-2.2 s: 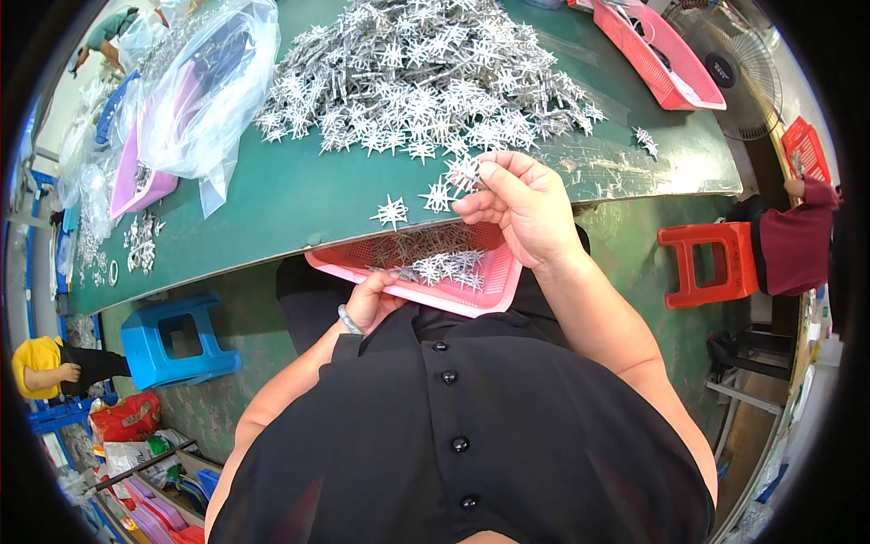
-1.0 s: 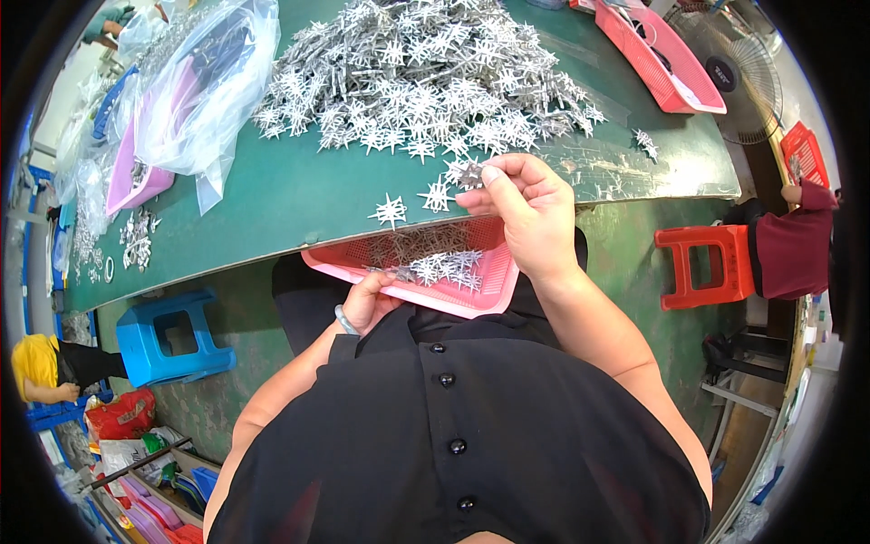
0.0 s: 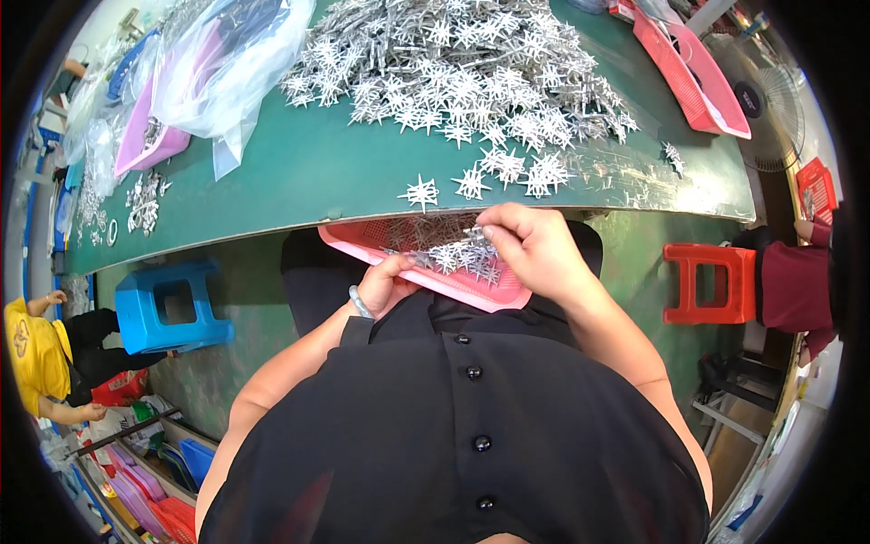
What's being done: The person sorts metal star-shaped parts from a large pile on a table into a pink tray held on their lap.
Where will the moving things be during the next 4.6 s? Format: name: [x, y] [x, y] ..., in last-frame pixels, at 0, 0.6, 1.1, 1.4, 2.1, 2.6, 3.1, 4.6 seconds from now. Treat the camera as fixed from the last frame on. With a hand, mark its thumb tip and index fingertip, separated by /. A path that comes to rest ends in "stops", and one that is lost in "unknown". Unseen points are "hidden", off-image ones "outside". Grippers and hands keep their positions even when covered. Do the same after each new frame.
silver metal star: [470, 184] [470, 184] [448, 203] hidden hidden hidden hidden hidden
silver metal star: hidden hidden hidden hidden hidden [486, 151] [418, 182] [418, 182]
silver metal star: hidden hidden hidden hidden [477, 169] [477, 169] [474, 170] [433, 192]
silver metal star: hidden hidden hidden hidden hidden hidden [499, 183] [474, 190]
right hand: [491, 228]/[484, 219] [480, 228]/[477, 182] [471, 222]/[460, 199] [432, 231]/[421, 201] [511, 177]/[513, 140] [505, 162]/[503, 154] [483, 215]/[476, 185] [543, 207]/[558, 184]

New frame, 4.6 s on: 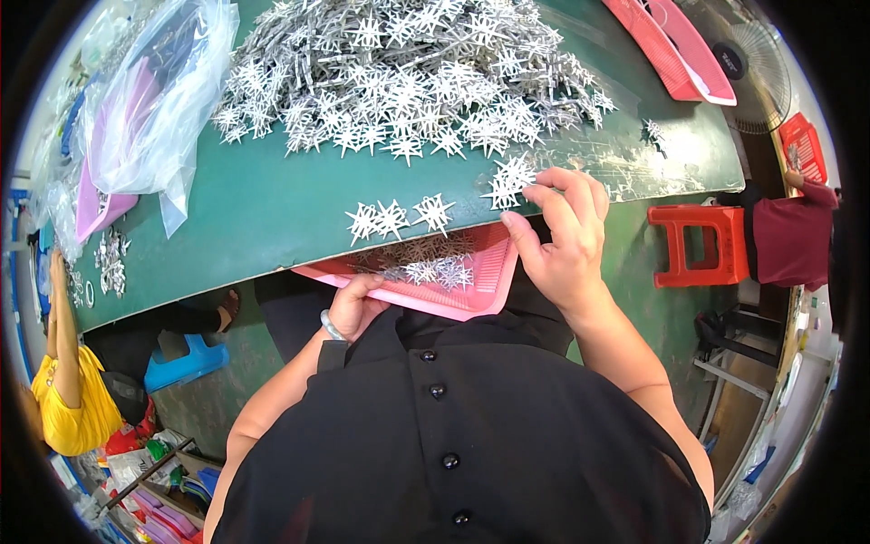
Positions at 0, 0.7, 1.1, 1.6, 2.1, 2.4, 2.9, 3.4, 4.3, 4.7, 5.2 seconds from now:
silver metal star: hidden hidden hidden hidden [493, 145] [491, 148] [509, 153] [517, 144] [513, 154] [509, 164] [471, 200]
right hand: [515, 217]/[530, 192] [513, 224]/[516, 202] [534, 197]/[505, 172] [500, 186]/[490, 169] [512, 148]/[508, 143] [510, 153]/[509, 152] [525, 142]/[529, 154] [538, 137]/[533, 140] [505, 181]/[522, 173] [500, 185]/[515, 180] [488, 213]/[503, 199]

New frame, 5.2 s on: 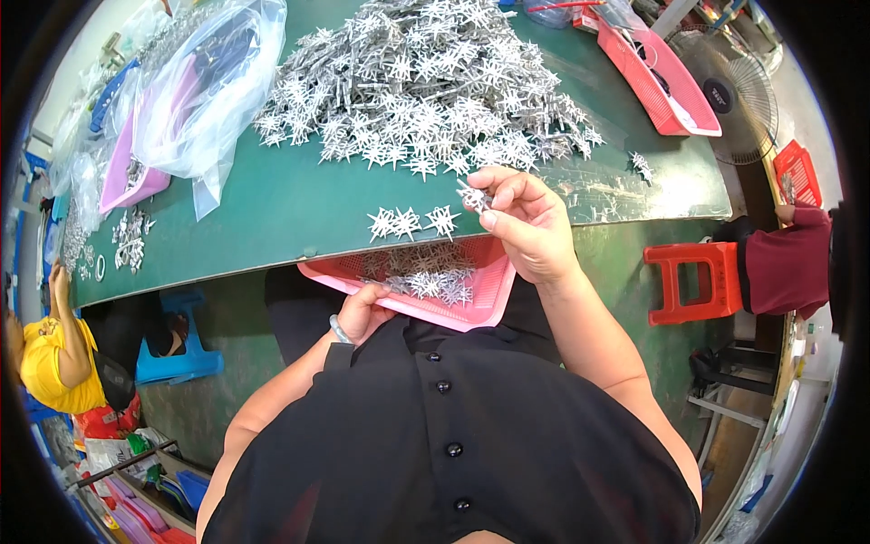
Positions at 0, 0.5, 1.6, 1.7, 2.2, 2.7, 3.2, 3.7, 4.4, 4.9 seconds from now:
silver metal star: [474, 199] [475, 199] [568, 228] [567, 226] [567, 228] [632, 173] [624, 173] stops
silver metal star: hidden hidden hidden hidden hidden hidden [512, 197] [482, 197] [478, 212] [502, 220]
right hand: [488, 220]/[501, 208] [490, 218]/[503, 206] [554, 248]/[569, 239] [552, 248]/[568, 239] [555, 249]/[567, 241] [632, 184]/[635, 178] [509, 210]/[520, 181] [489, 204]/[496, 201] [490, 227]/[484, 200] [495, 233]/[513, 215]

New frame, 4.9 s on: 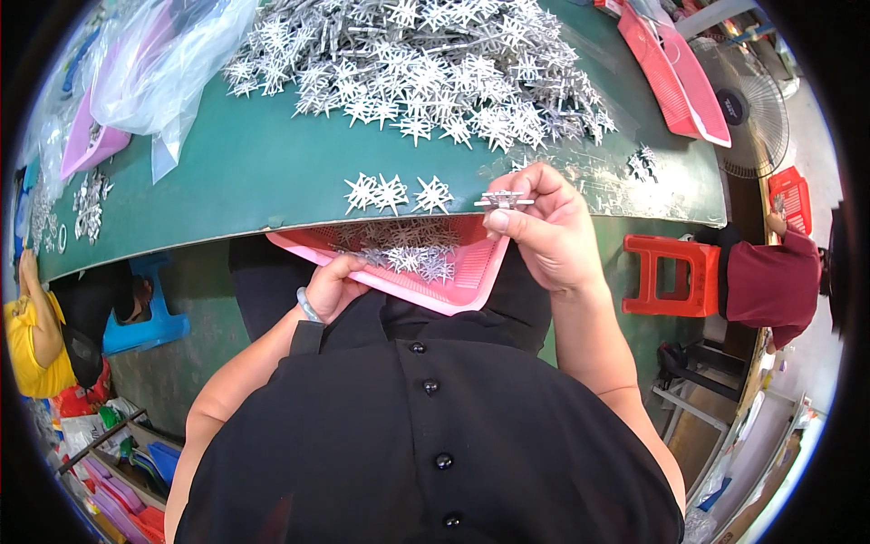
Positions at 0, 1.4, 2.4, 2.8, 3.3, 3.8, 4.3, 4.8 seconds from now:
silver metal star: hidden hidden [426, 200] [425, 198] [420, 190] [426, 171] [427, 153] [428, 165]
silver metal star: hidden hidden [411, 199] [411, 196] [422, 167] stops
right hand: [495, 215]/[517, 197] [396, 232]/[375, 187] [422, 219]/[426, 180] [424, 210]/[425, 175] [421, 196]/[419, 180] [433, 169]/[427, 153] [445, 159]/[444, 147] [447, 171]/[447, 160]

